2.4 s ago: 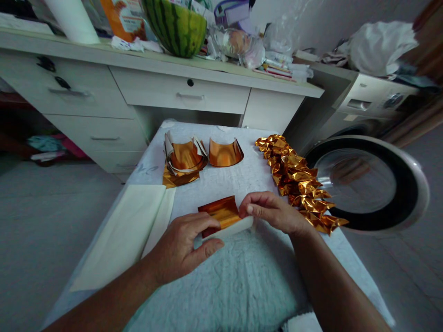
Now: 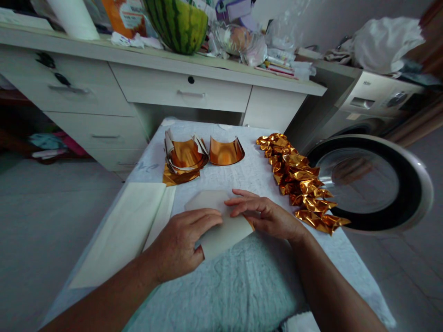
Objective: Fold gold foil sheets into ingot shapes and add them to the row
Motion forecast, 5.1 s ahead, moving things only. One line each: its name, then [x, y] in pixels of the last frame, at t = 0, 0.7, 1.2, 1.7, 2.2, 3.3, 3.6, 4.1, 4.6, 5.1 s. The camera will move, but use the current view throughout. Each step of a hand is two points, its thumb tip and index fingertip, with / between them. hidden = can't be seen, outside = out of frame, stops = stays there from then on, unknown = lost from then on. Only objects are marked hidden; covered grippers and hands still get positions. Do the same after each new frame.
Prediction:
left hand: [197, 242]/[223, 225] [208, 216]/[206, 223] [207, 215]/[207, 207] [208, 215]/[209, 211] [213, 212]/[212, 211] [215, 211]/[214, 216] [215, 212]/[215, 215] [215, 211]/[214, 216] [214, 211]/[214, 214] [209, 212]/[210, 210]
right hand: [242, 221]/[231, 218] [229, 214]/[231, 219] [229, 216]/[231, 205] [229, 210]/[230, 206] [233, 206]/[236, 208] [236, 202]/[236, 208] [236, 202]/[236, 208] [235, 201]/[236, 208] [233, 201]/[235, 207] [232, 204]/[233, 209]

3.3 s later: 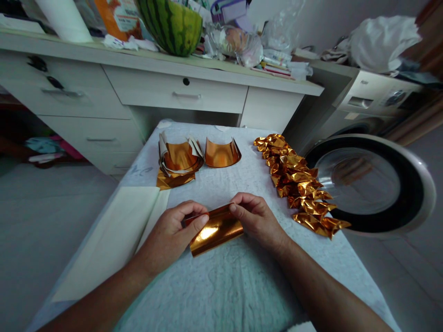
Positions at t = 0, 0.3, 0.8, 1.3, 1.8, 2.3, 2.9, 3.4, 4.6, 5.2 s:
left hand: [208, 216]/[208, 221] [209, 216]/[209, 220] [208, 216]/[208, 221] [207, 216]/[208, 219] [203, 217]/[204, 214] [199, 216]/[202, 208] [210, 228]/[213, 228] [213, 238]/[223, 235] [214, 254]/[220, 237] [228, 272]/[232, 240]
right hand: [230, 206]/[231, 212] [229, 206]/[231, 213] [229, 206]/[231, 212] [227, 205]/[230, 211] [228, 208]/[228, 213] [228, 208]/[229, 213] [229, 208]/[226, 208] [224, 214]/[220, 217] [227, 220]/[219, 216] [234, 218]/[221, 215]

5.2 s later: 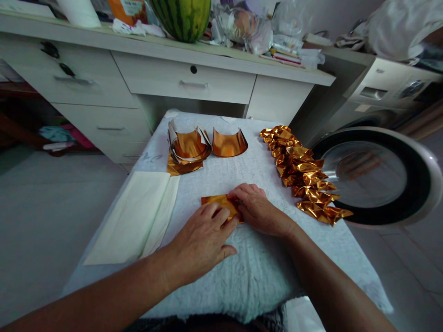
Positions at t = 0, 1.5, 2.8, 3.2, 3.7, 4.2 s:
left hand: [234, 251]/[239, 223] [204, 242]/[208, 239] [217, 228]/[215, 225] [212, 222]/[216, 223] [216, 213]/[216, 220] [215, 213]/[215, 221]
right hand: [240, 204]/[228, 201] [214, 222]/[227, 202] [235, 230]/[236, 214] [239, 214]/[233, 218] [239, 204]/[234, 210] [239, 210]/[237, 214]

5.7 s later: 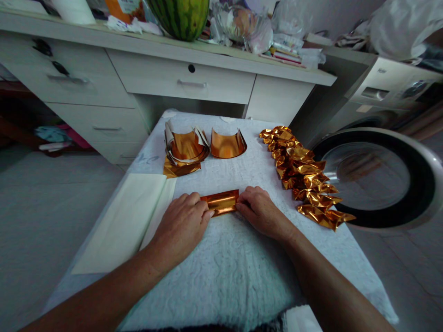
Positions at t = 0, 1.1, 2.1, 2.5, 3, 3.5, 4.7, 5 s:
left hand: [210, 210]/[205, 219] [209, 211]/[203, 218] [208, 211]/[204, 217] [206, 212]/[206, 210] [209, 218]/[219, 212] [204, 226]/[214, 224] [197, 233]/[205, 234] [197, 230]/[204, 233]
right hand: [237, 204]/[239, 210] [237, 203]/[241, 209] [238, 204]/[241, 208] [238, 205]/[243, 207] [238, 204]/[237, 205] [228, 206]/[227, 210] [235, 206]/[240, 194] [242, 205]/[244, 193]

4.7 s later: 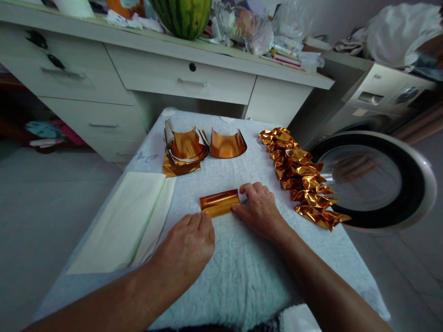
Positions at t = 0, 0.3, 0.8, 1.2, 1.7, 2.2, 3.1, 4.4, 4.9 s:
gold foil sheet with white backing: [220, 204] [220, 204] [220, 204] [221, 202] [220, 199] [222, 198] [224, 202] [232, 199] [224, 201]
left hand: [197, 233]/[204, 233] [197, 230]/[204, 233] [202, 223]/[207, 228] [214, 219]/[214, 213] [208, 208]/[211, 211] [212, 207]/[216, 201] [220, 213]/[217, 187] [221, 219]/[231, 202] [222, 208]/[227, 197]
right hand: [235, 206]/[239, 194] [242, 205]/[243, 193] [243, 204]/[239, 204] [229, 211]/[228, 211] [233, 204]/[230, 206] [243, 205]/[239, 206] [243, 200]/[240, 201] [243, 191]/[241, 193] [235, 212]/[223, 194]

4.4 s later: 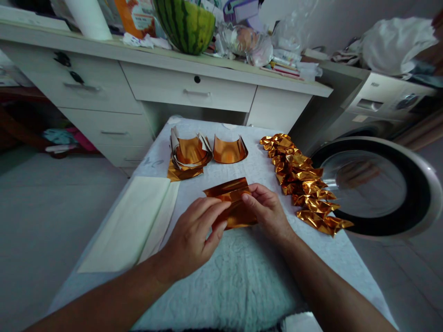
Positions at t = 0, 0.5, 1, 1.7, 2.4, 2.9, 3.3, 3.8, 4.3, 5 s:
gold foil sheet with white backing: [233, 203] [224, 205] [227, 209] [226, 216] [227, 217] [227, 218] [228, 217] [226, 207] [224, 209] [222, 208]
left hand: [222, 222]/[232, 205] [222, 211]/[227, 201] [216, 201]/[220, 202] [211, 209]/[210, 197] [212, 217]/[227, 218] [218, 225]/[229, 217] [218, 227]/[229, 216] [224, 221]/[224, 219] [215, 223]/[216, 228] [211, 219]/[221, 197]
right hand: [243, 195]/[242, 197] [235, 215]/[224, 198] [242, 197]/[244, 190] [237, 205]/[242, 195] [241, 207]/[244, 203] [244, 240]/[238, 223] [246, 230]/[237, 223] [242, 223]/[239, 225] [237, 218]/[237, 220] [230, 210]/[234, 213]

